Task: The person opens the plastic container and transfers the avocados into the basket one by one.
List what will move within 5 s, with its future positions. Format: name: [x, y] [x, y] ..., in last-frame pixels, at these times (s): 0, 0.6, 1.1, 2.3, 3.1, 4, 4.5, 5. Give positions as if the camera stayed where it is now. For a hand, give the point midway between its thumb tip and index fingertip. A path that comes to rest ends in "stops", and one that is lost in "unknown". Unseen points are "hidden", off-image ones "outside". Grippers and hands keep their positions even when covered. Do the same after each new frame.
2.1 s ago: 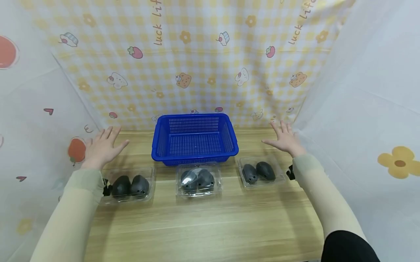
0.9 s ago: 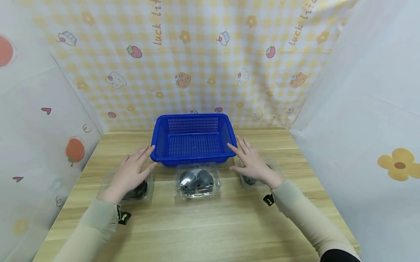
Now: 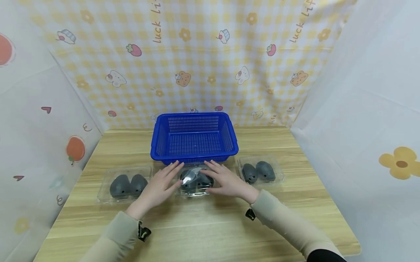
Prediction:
left hand: [179, 173] [183, 182] [182, 183] unknown
right hand: [200, 182] [190, 186] [189, 186] [186, 190] [186, 189] [187, 187] stops

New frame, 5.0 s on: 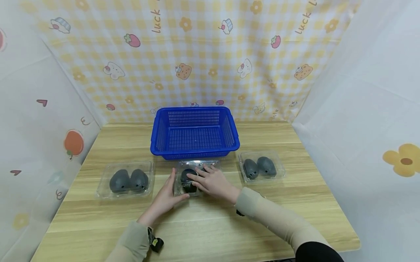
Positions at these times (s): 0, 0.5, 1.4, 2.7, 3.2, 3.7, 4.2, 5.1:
left hand: [179, 182] [178, 182] [179, 181] [179, 182] [177, 182] [171, 184] [166, 181] [166, 175]
right hand: [187, 180] [187, 180] [188, 178] [186, 174] [186, 170] [189, 164] [196, 162] [213, 160]

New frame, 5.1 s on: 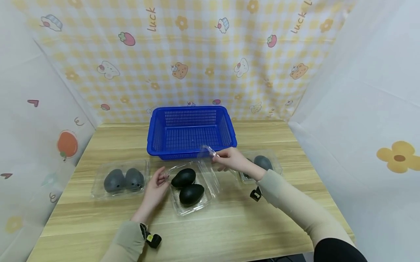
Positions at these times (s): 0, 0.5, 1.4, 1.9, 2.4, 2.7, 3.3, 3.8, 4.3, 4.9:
left hand: [163, 175] [165, 172] [166, 169] [164, 166] [163, 167] [164, 168] [164, 168] [164, 169] [164, 172] [164, 173]
right hand: [210, 160] [222, 162] [230, 168] [236, 173] [233, 176] [234, 177] [232, 178] [230, 179] [228, 177] [211, 172]

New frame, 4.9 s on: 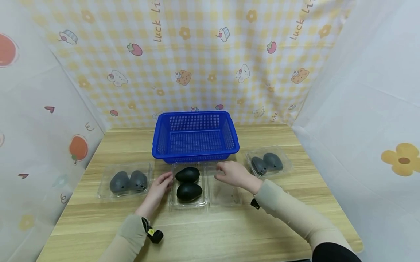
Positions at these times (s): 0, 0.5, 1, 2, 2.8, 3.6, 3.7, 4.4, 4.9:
right hand: [213, 174] [200, 176] [190, 184] [182, 194] [179, 196] [179, 195] [180, 195] [182, 193] [183, 191]

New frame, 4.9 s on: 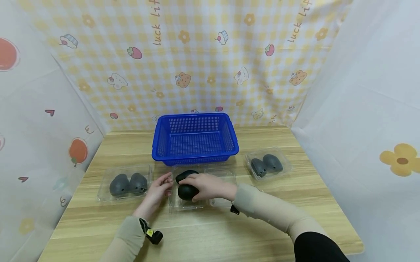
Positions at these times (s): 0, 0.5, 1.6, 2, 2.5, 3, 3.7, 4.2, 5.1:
dark green avocado: [190, 191] [192, 188] [202, 172] [207, 163] [213, 149] [212, 143] [211, 135] [212, 128] [211, 126]
right hand: [182, 193] [184, 190] [196, 174] [201, 164] [206, 151] [206, 143] [205, 135] [206, 129] [207, 126]

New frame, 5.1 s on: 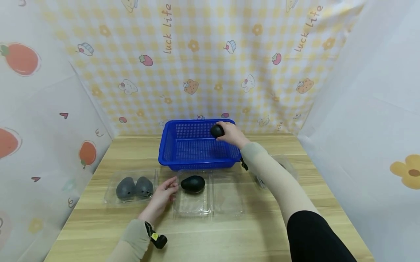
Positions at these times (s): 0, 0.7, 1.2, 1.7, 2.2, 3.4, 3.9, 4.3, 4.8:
dark green avocado: [218, 131] [219, 134] [219, 138] [219, 142] [219, 143] [218, 146] [219, 147] [220, 149] hidden
right hand: [214, 131] [215, 134] [215, 138] [216, 141] [217, 143] [216, 144] [214, 145] [214, 140] [197, 143]

